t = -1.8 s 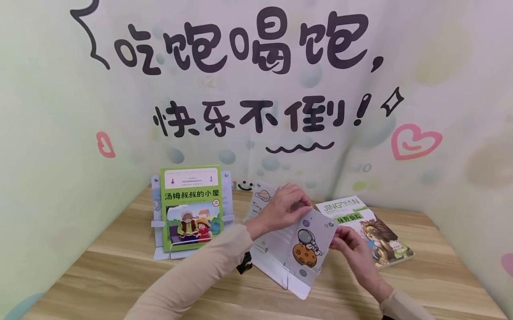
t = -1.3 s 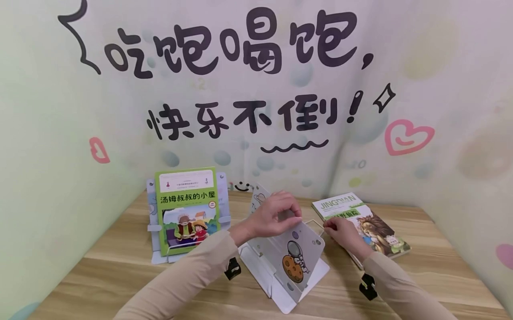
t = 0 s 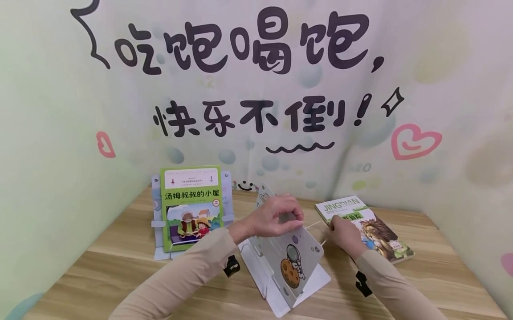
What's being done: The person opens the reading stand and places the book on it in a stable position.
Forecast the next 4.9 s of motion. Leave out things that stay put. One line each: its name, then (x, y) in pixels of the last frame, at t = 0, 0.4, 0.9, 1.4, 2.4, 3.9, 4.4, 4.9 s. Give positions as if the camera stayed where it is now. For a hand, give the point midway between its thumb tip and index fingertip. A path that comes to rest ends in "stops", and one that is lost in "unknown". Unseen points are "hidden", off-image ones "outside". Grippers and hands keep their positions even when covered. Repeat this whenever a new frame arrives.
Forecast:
white astronaut-print reading stand: (282, 251) (281, 247) (275, 243) (276, 244) (276, 245) stops
left hand: (299, 223) (293, 215) (287, 213) (292, 213) (300, 217) (307, 221) stops
right hand: (331, 230) (329, 227) (304, 237) (299, 254) (295, 258) (296, 257) unknown

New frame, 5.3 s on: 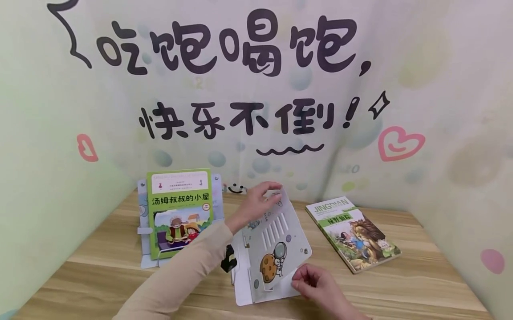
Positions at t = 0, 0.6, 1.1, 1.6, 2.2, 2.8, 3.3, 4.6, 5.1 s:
white astronaut-print reading stand: (272, 246) (271, 245) (276, 231) (276, 219) (274, 213) stops
left hand: (282, 194) (267, 201) (252, 199) (242, 203) (237, 206) (238, 207) (237, 207) (238, 200) (305, 241)
right hand: (292, 281) (282, 277) (310, 248) (312, 214) (303, 200) (301, 197) (300, 196) (340, 208) (376, 226)

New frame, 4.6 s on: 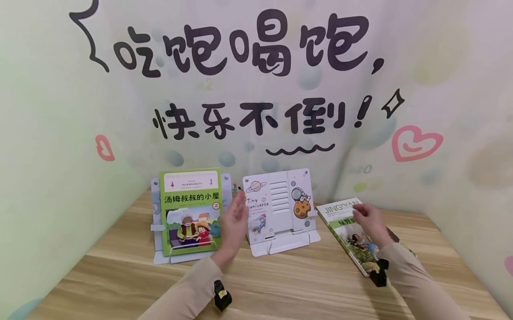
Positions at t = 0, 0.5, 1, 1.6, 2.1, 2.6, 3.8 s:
green and white book with lion cover: (361, 234) (361, 234) (361, 235) (362, 237) (364, 238) (359, 228) (285, 174)
left hand: (247, 200) (314, 242) (334, 254) (343, 248) (340, 258) (330, 252) (258, 191)
right hand: (351, 209) (390, 228) unknown

